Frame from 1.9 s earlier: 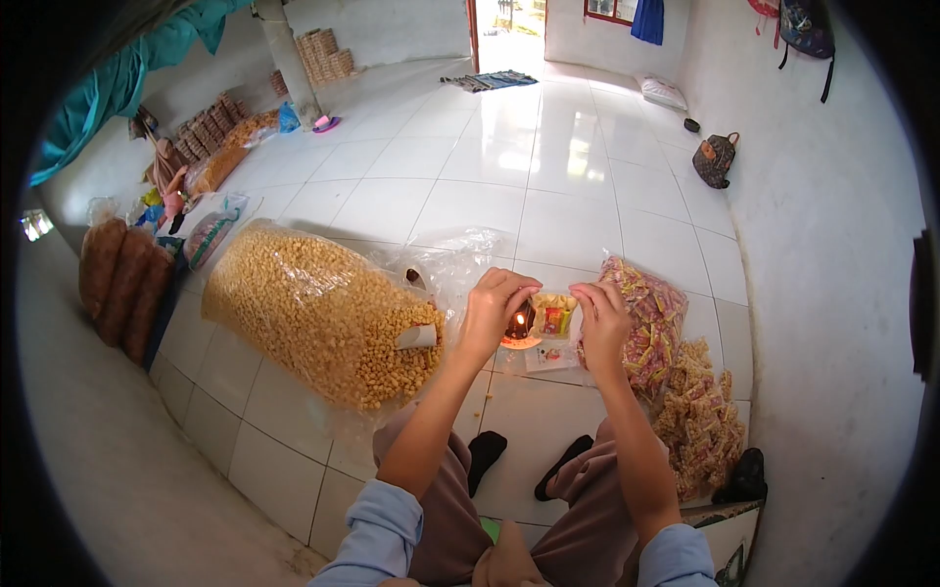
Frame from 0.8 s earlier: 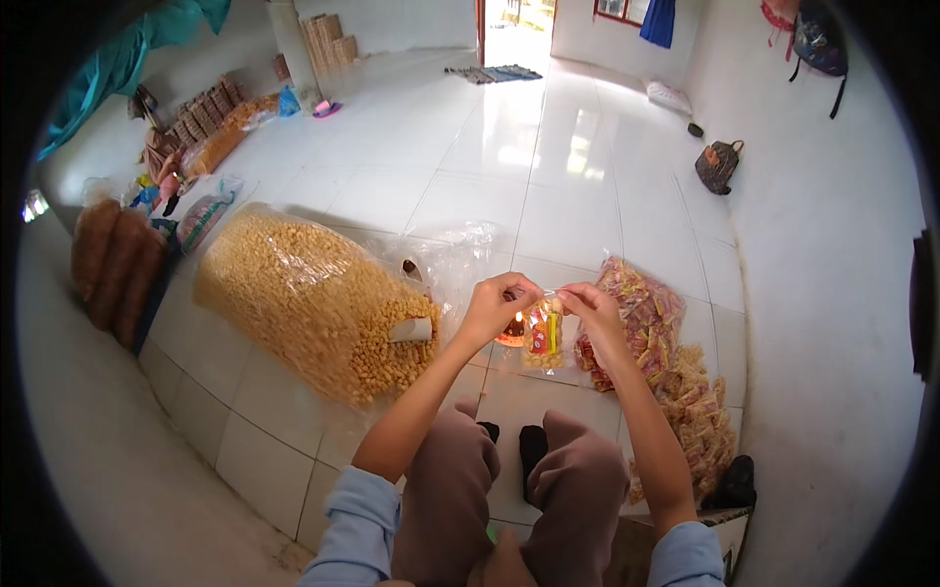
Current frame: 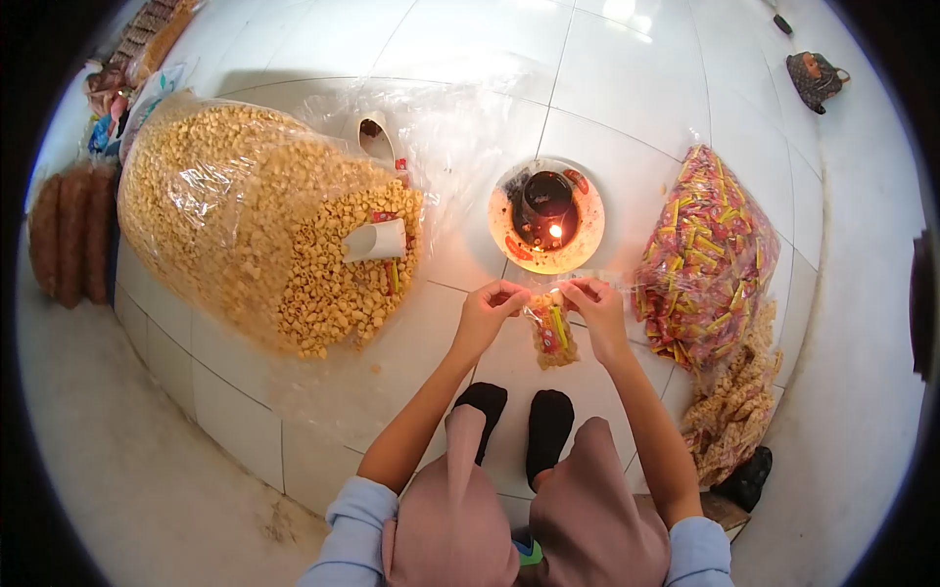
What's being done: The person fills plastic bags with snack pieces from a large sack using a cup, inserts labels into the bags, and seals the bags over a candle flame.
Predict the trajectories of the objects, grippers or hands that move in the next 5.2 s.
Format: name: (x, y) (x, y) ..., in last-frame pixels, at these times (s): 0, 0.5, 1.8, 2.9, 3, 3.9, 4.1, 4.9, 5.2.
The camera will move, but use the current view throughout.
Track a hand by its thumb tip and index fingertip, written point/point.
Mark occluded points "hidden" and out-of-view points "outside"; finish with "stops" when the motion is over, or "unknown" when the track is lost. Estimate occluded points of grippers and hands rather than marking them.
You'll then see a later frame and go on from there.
small clear plastic snack bag: (552, 329) (556, 316) (568, 278) (565, 304) (563, 303) (557, 299) (555, 299) (556, 278) (557, 275)
left hand: (526, 294)/(526, 296) (525, 284)/(527, 288) (526, 256)/(530, 258) (550, 310)/(552, 298) (546, 309)/(547, 298) (541, 259)/(545, 259) (535, 262)/(539, 261) (532, 245)/(535, 245) (535, 242)/(536, 240)
right hand: (567, 284)/(562, 286) (564, 273)/(561, 275) (569, 239)/(566, 244) (586, 297)/(586, 285) (604, 282)/(606, 270) (579, 264)/(576, 263) (575, 264)/(573, 263) (576, 245)/(572, 244) (578, 241)/(572, 238)

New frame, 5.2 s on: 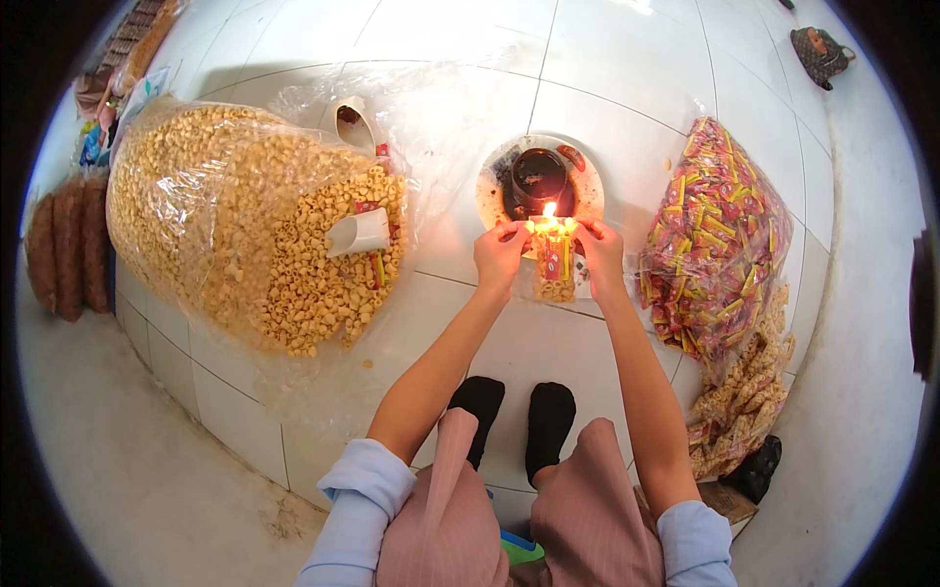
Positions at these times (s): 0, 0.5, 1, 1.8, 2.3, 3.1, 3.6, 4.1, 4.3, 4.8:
small clear plastic snack bag: (552, 261) (568, 263) (568, 334) outside (676, 520) (783, 445) (773, 434) hidden hidden hidden
left hand: (527, 226)/(529, 224) (543, 228)/(545, 229) (536, 280)/(524, 253) unknown
right hand: (574, 224)/(568, 220) (593, 227)/(589, 225) (595, 291)/(594, 284) unknown

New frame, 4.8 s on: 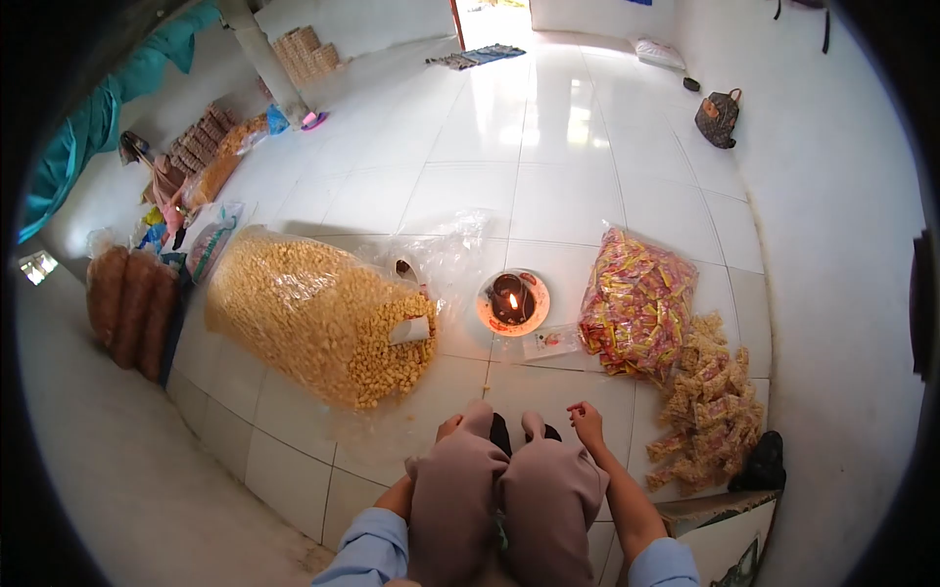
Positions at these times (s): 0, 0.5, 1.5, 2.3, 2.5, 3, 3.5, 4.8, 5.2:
small clear plastic snack bag: hidden (506, 350) (464, 314) (468, 315) (476, 329) (480, 338) (482, 343) (486, 321) (499, 330)
left hand: (473, 423)/(472, 422) (493, 352)/(489, 351) (434, 311)/(437, 313) (468, 315)/(463, 308) (468, 323)/(461, 318) (476, 326)/(466, 322) (479, 339)/(476, 309) (436, 306)/(436, 297) (483, 344)/(481, 296)
right hand: (573, 410)/(569, 410) (519, 354)/(523, 351) (506, 282)/(500, 285) (484, 299)/(487, 293) (483, 320)/(487, 313) (497, 318)/(489, 311) (508, 325)/(493, 314) (545, 299)/(540, 292) (509, 320)/(509, 311)

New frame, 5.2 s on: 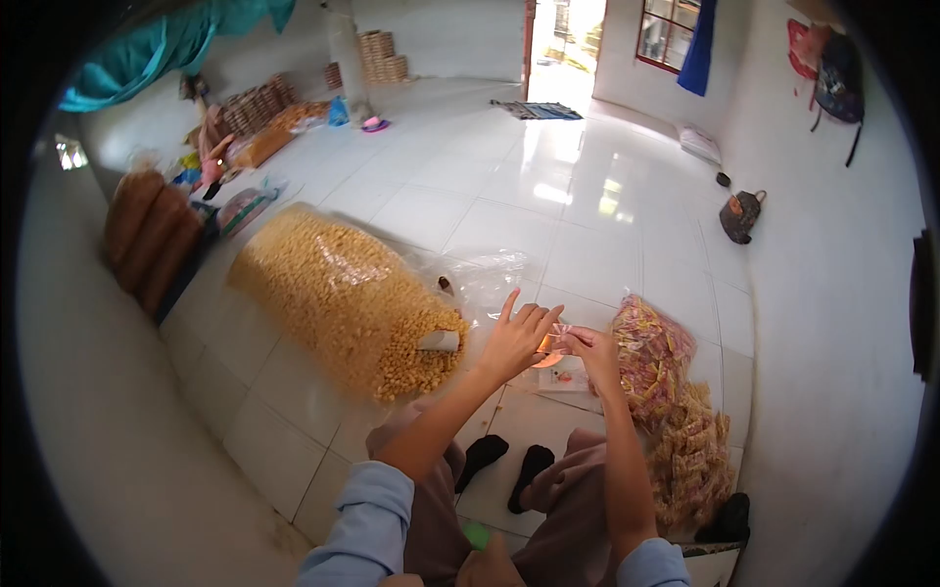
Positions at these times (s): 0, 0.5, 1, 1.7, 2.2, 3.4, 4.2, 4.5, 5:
small clear plastic snack bag: (560, 340) (455, 326) (412, 359) (397, 371) (407, 343) (407, 333) (406, 327) (410, 325) (433, 314)
white scoop cup: (439, 340) (439, 340) (432, 340) (417, 344) (422, 311) (414, 298) (437, 341) stops
left hand: (545, 349)/(560, 308) (447, 339)/(446, 314) (424, 360)/(414, 356) (409, 370)/(399, 369) (418, 345)/(407, 341) (419, 334)/(405, 325) (416, 334)/(406, 322) (416, 338)/(410, 330) (443, 330)/(436, 318)
right hand: (566, 336)/(565, 330) (456, 318)/(453, 317) (443, 349)/(440, 324) (423, 348)/(410, 335) (437, 315)/(421, 295) (427, 296)/(409, 286) (414, 322)/(415, 320) (417, 314)/(417, 313) (441, 300)/(442, 298)

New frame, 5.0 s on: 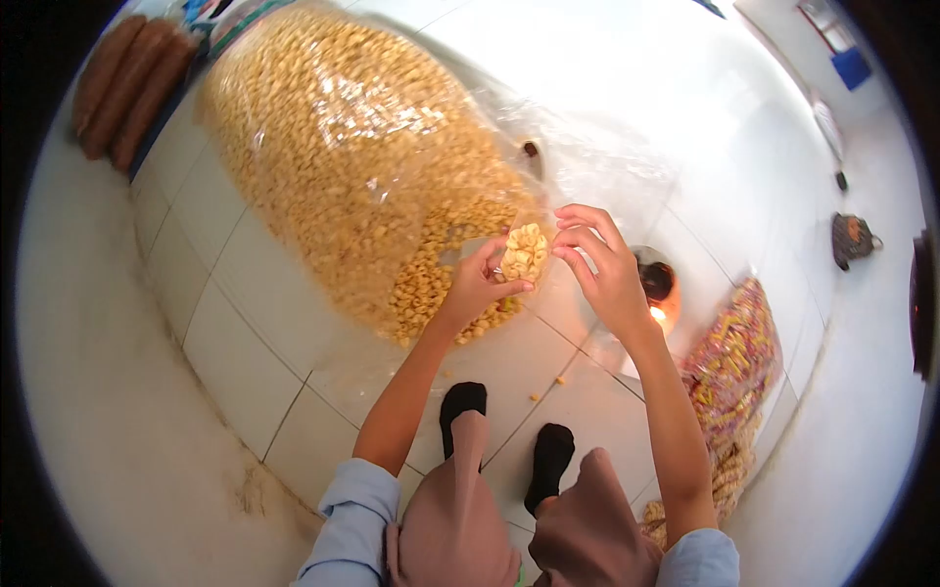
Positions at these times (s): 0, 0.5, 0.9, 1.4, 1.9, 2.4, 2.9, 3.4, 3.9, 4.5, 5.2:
small clear plastic snack bag: (524, 254) (740, 412) (708, 398) (694, 405) (764, 437) (781, 490) (774, 525) (745, 494) (736, 529) (746, 539) (745, 532)
red and yellow label: hidden hidden hidden (693, 409) (826, 467) hidden (813, 542) hidden hidden hidden hidden
left hand: (530, 284)/(521, 246) (730, 433)/(750, 376) (708, 415)/(715, 386) (693, 423)/(697, 397) (757, 457)/(776, 422) (777, 498)/(810, 470) (757, 491)/(801, 464) (741, 490)/(784, 439) (754, 513)/(774, 466) (748, 537)/(775, 484) (736, 531)/(770, 471)
right hand: (561, 249)/(565, 246) (766, 431)/(771, 426) (721, 429)/(724, 421) (694, 417)/(700, 410) (830, 474)/(837, 467) unknown

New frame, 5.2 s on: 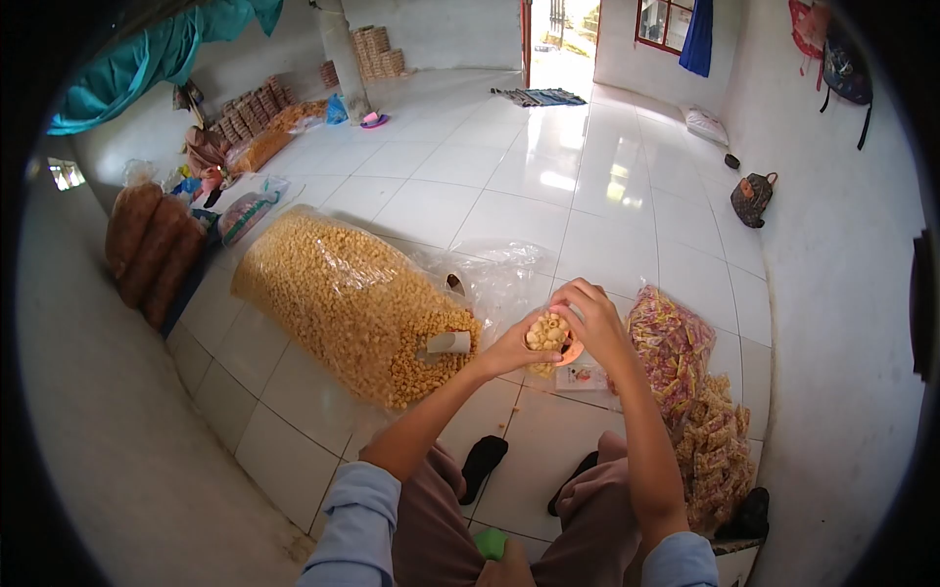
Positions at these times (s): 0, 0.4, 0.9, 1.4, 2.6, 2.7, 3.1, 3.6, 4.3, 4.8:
small clear plastic snack bag: (546, 339) (539, 340) (503, 325) (476, 328) (411, 373) (408, 374) (409, 379) (419, 359) (416, 352) (424, 330)
white scoop cup: (449, 342) (449, 342) (449, 342) (449, 342) (447, 327) (440, 336) (434, 359) (431, 317) (449, 333) hidden
left hand: (561, 352)/(560, 319) (549, 365)/(553, 338) (517, 345)/(511, 310) (495, 346)/(492, 307) (425, 370)/(408, 368) (422, 372)/(405, 369) (422, 375)/(405, 373) (431, 358)/(413, 352) (422, 360)/(409, 350) (430, 343)/(421, 333)
right hand: (557, 308)/(561, 303) (551, 309)/(554, 307) (512, 302)/(513, 298) (476, 303)/(473, 299) (461, 324)/(448, 308) (450, 332)/(435, 320) (441, 362)/(424, 344) (446, 312)/(424, 295) (461, 333)/(447, 313) (426, 324)/(424, 311)

